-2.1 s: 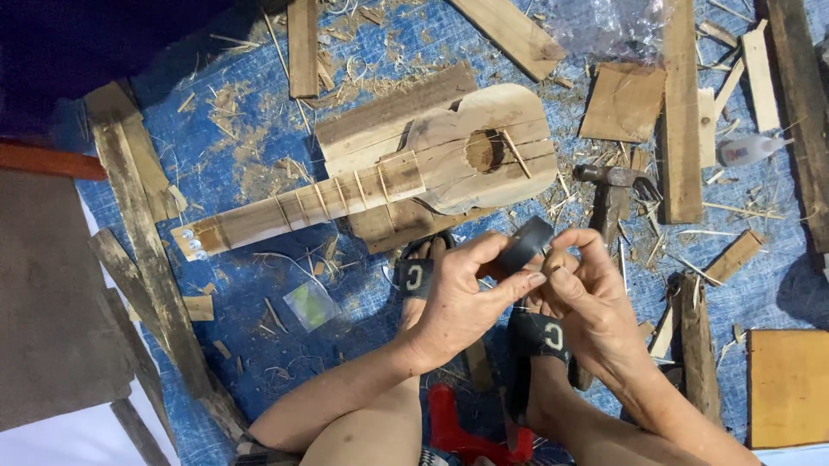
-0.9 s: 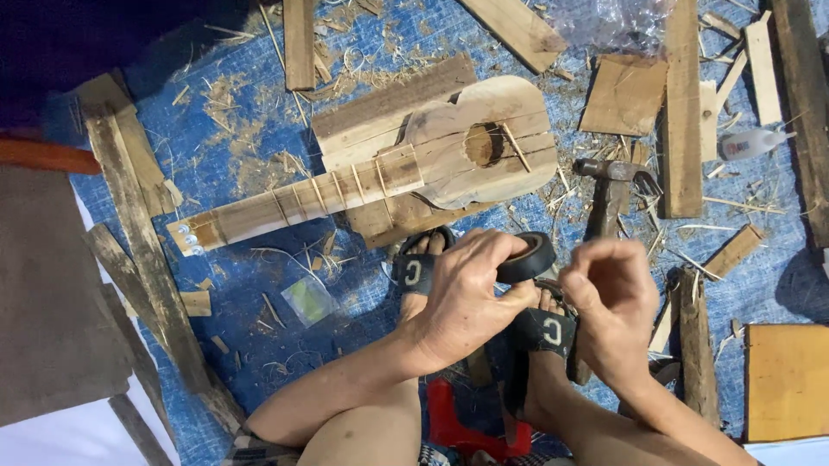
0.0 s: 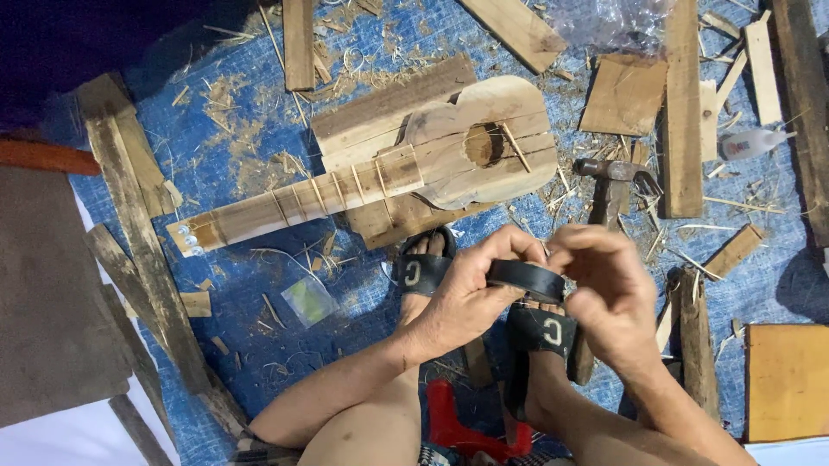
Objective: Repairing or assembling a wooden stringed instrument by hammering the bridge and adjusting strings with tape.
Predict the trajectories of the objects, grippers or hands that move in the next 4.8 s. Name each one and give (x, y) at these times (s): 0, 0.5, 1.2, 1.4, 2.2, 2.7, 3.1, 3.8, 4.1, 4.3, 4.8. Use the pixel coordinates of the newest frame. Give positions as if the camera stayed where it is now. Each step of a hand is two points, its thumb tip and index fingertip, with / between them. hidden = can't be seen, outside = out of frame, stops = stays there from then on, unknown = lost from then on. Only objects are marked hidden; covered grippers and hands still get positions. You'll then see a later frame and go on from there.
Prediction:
roll of black tape: (526, 278) (542, 259) (529, 267) (528, 267) (548, 254) (562, 252) (534, 239) (533, 247) (523, 241) (526, 244) (533, 252)
left hand: (540, 274)/(544, 265) (549, 278)/(548, 211) (525, 283)/(533, 251) (523, 282)/(532, 252) (534, 261)/(497, 230) (572, 292)/(574, 242) (550, 273)/(542, 258) (546, 279)/(545, 269) (547, 276)/(527, 263) (547, 273)/(530, 262) (543, 281)/(543, 267)
right hand: (565, 290)/(570, 247) (535, 287)/(556, 268) (526, 292)/(542, 277) (527, 293)/(543, 278) (553, 283)/(568, 266) (543, 286)/(544, 264) (586, 264)/(578, 235) (564, 268)/(559, 268) (572, 248)/(562, 244) (552, 261)/(542, 246) (553, 267)/(554, 265)

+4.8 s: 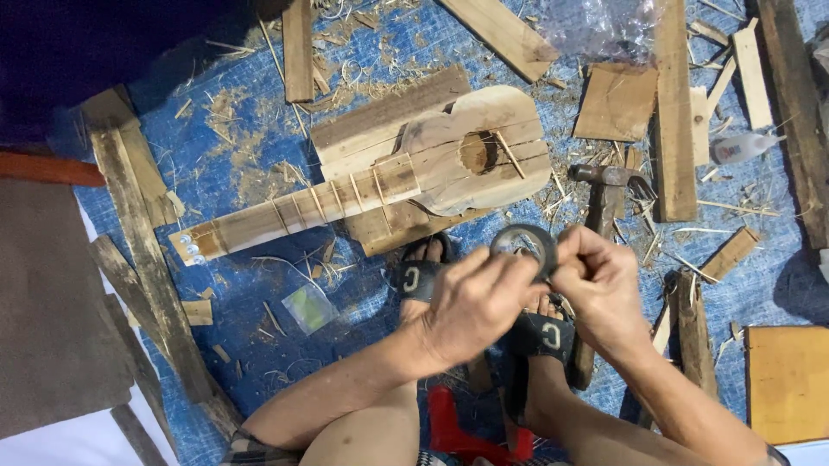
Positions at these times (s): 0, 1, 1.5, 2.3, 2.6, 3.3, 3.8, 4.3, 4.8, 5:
roll of black tape: (523, 254) (521, 273) (528, 274) (523, 265) (525, 271) (516, 259) (524, 260) (529, 273) (521, 264) (524, 267)
left hand: (534, 282)/(532, 267) (535, 306)/(529, 291) (544, 307)/(535, 292) (540, 296)/(528, 283) (540, 304)/(530, 289) (532, 286)/(513, 279) (539, 284)/(525, 274) (552, 311)/(521, 298) (543, 295)/(513, 289) (540, 292)/(518, 287)
right hand: (544, 268)/(544, 266) (543, 294)/(547, 294) (555, 293)/(553, 296) (547, 288)/(545, 286) (545, 283)/(548, 293) (547, 281)/(534, 268) (551, 283)/(548, 278) (566, 288)/(564, 295) (549, 287)/(544, 279) (548, 291)/(555, 289)

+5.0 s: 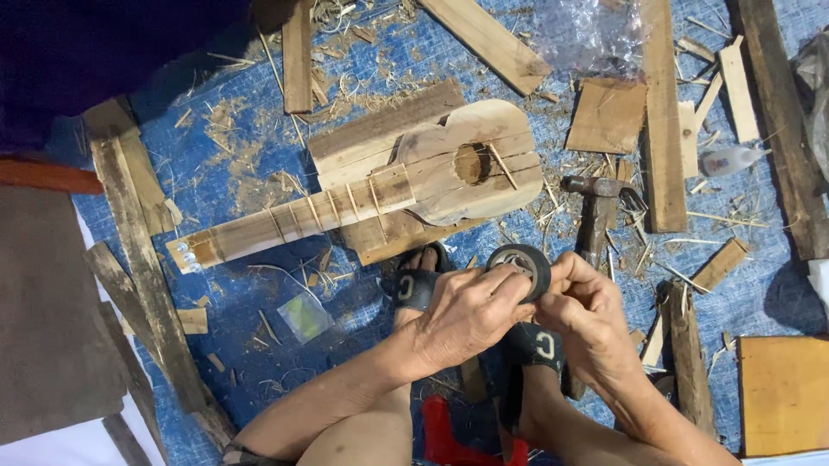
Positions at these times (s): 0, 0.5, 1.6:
left hand: (534, 298)/(512, 293) (542, 316)/(525, 303) (524, 285)/(505, 289)
right hand: (542, 297)/(549, 295) (548, 294)/(557, 304) (542, 278)/(547, 277)

